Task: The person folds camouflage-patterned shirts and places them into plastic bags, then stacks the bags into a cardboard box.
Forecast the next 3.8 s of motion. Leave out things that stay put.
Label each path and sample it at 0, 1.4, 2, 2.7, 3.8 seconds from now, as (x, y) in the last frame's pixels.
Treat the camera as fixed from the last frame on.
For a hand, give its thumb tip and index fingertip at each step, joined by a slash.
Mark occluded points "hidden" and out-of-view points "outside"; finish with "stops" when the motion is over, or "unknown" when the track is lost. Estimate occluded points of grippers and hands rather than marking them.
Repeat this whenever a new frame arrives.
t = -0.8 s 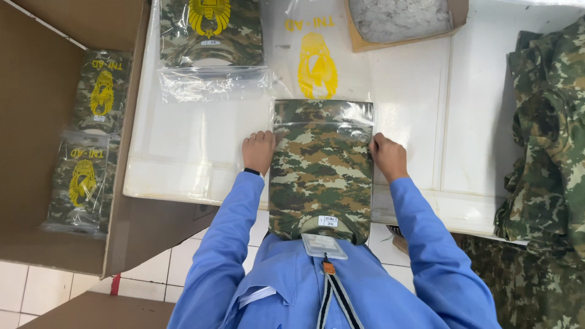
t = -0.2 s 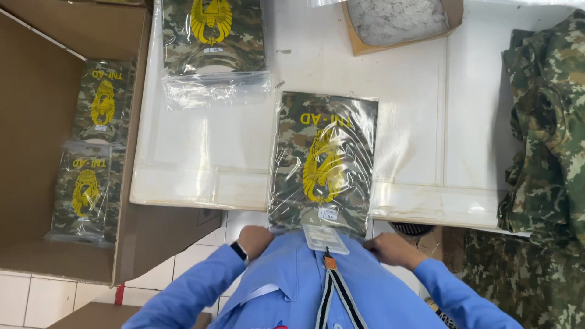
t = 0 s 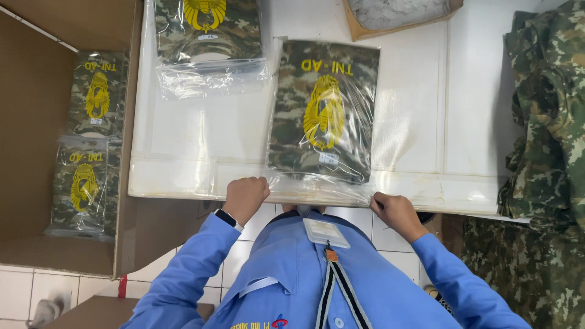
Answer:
folded camouflage shirt: (324, 111) (194, 6) (195, 14) (92, 125) (139, 178)
clear plastic bag with yellow TNI-AD emblem: (324, 119) (193, 10) (192, 16) (90, 133) (136, 183)
left hand: (268, 193)/(260, 197) (161, 45)/(155, 38) (156, 31)/(162, 48) (36, 169)/(40, 168) (107, 195)/(100, 191)
right hand: (374, 206)/(380, 211) (222, 11)/(238, 3) (219, 16)/(242, 22) (134, 142)/(164, 127) (58, 196)/(62, 176)

